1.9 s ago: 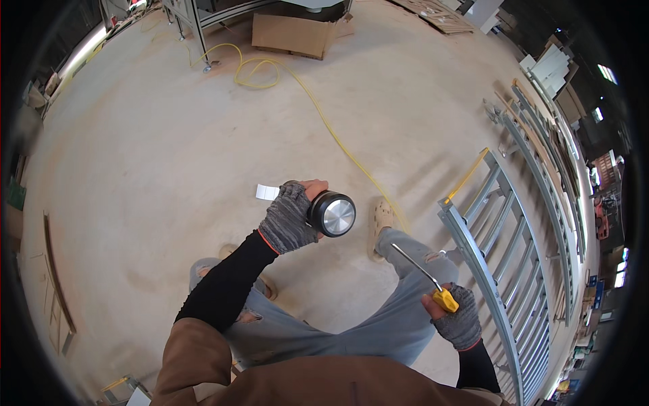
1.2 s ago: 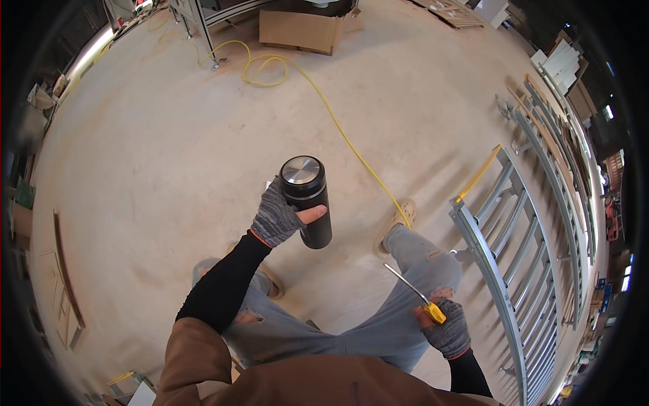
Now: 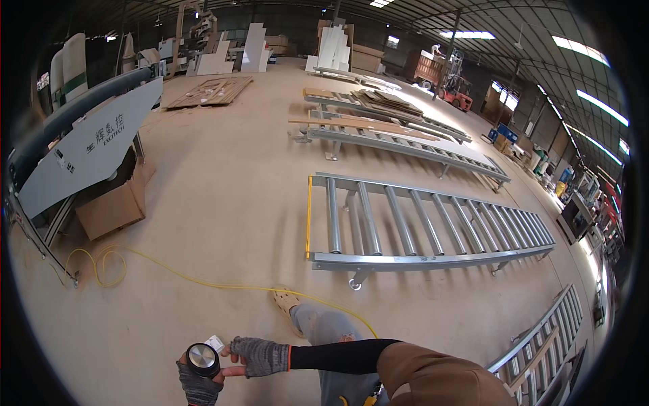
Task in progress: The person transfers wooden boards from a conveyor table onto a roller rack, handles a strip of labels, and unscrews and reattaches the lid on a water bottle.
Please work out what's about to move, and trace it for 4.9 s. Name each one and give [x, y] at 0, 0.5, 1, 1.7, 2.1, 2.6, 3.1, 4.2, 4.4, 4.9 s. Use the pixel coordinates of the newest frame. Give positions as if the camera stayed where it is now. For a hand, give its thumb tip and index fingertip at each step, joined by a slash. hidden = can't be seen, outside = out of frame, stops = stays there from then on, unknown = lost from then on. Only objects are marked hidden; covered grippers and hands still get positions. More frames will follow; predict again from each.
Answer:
black water bottle: [204, 365] [217, 371] [219, 370] [232, 360] [237, 369] [230, 363] [229, 364] [230, 364] [231, 360] [231, 356]
black and silver bottle lid: [203, 357] [218, 363] [222, 364] [230, 351] [233, 364] [228, 354] [223, 356] [228, 355] [226, 351] [230, 345]
left hand: [222, 369]/[201, 354] [237, 381]/[216, 358] [228, 368]/[222, 365] [246, 368]/[219, 354] [253, 380]/[227, 358] [248, 374]/[219, 357] [247, 375]/[216, 359] [248, 374]/[218, 357] [248, 370]/[220, 351] [248, 368]/[219, 348]
right hand: [235, 380]/[232, 362] [217, 378]/[225, 353] [222, 380]/[223, 353] [229, 366]/[227, 339] [243, 377]/[216, 347] [241, 369]/[219, 338] [240, 370]/[217, 339] [241, 365]/[217, 337] [243, 361]/[214, 337] [240, 358]/[217, 328]

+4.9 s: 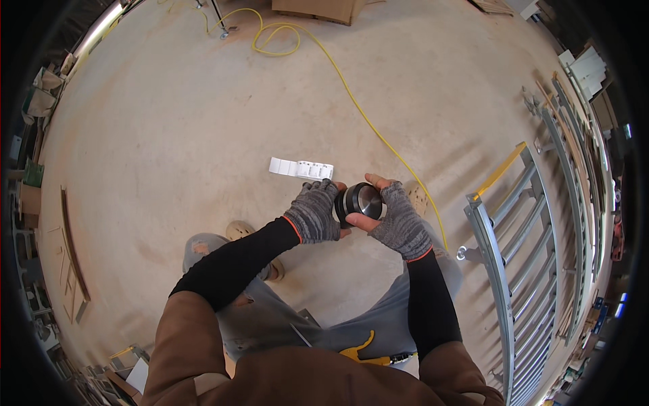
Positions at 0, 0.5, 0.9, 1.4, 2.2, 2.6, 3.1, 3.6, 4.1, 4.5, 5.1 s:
black water bottle: [345, 206] [343, 208] [340, 218] [413, 323] [526, 378] hidden hidden hidden hidden hidden hidden
black and silver bottle lid: [364, 202] [366, 206] [399, 172] [391, 161] [395, 160] hidden hidden hidden hidden hidden hidden
left hand: [346, 231]/[341, 189] [344, 234]/[344, 190] [338, 249]/[340, 201] [409, 297]/[437, 264] [530, 375]/[566, 370] unknown
right hand: [358, 221]/[371, 177] [368, 229]/[368, 177] [395, 191]/[413, 148] [384, 171]/[401, 143] [384, 172]/[397, 148] [383, 175]/[396, 151] [381, 174]/[394, 150] [383, 175]/[395, 150] [383, 175]/[396, 150] [383, 176]/[397, 152] [378, 177]/[392, 151]

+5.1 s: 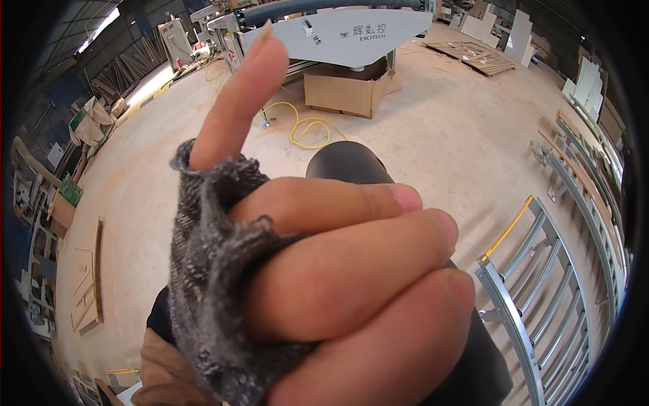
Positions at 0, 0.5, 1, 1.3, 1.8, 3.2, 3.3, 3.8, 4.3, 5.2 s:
black water bottle: [396, 269] [331, 200] [280, 209] [260, 213] hidden [345, 190] [341, 184] [332, 180] [319, 188] [290, 205]
black and silver bottle lid: hidden [397, 238] [396, 239] [393, 236] [395, 237] [342, 172] [328, 168] [342, 161] [349, 163] [300, 136]
left hand: [428, 269]/[453, 252] [369, 296]/[358, 159] [199, 168]/[320, 128] [179, 182]/[299, 123] unknown
right hand: [388, 245]/[401, 225] [390, 243]/[403, 224] [392, 243]/[405, 225] [390, 240]/[402, 221] [392, 242]/[404, 222] [354, 195]/[337, 136] [338, 192]/[323, 139] [331, 164]/[340, 125] [334, 154]/[350, 125] [281, 131]/[294, 114]

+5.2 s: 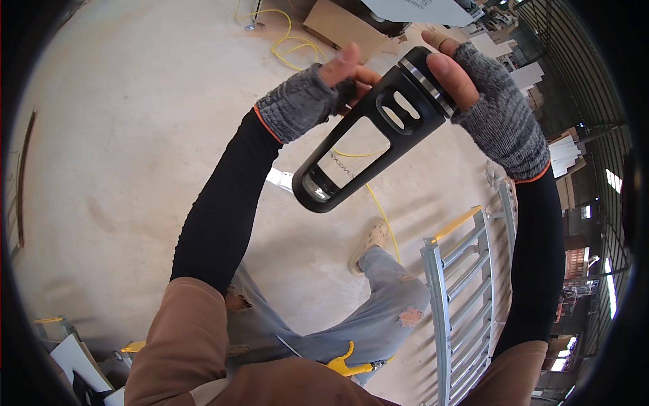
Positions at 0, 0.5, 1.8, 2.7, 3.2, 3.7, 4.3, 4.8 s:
black water bottle: [365, 142] [344, 159] [262, 96] [316, 145] [273, 149] [132, 260] [150, 309] [143, 307]
black and silver bottle lid: [432, 79] [408, 80] [249, 11] [338, 90] [280, 140] [108, 250] hidden hidden
yellow air blow gun: [342, 363] [342, 363] [336, 367] [416, 316] [409, 315] [381, 338] [372, 349] [343, 363]
left hand: [370, 60]/[389, 88] [358, 58]/[406, 122] [212, 18]/[281, 34] [347, 116]/[333, 99] [288, 169]/[277, 115] [132, 258]/[109, 245] [139, 313]/[123, 317] [134, 309]/[127, 315]
right hand: [431, 63]/[424, 48] [411, 64]/[393, 42] [342, 374]/[341, 345] [397, 319]/[396, 322] [390, 320]/[392, 321] [371, 352]/[375, 343] [366, 371]/[368, 354] [352, 368]/[345, 360]

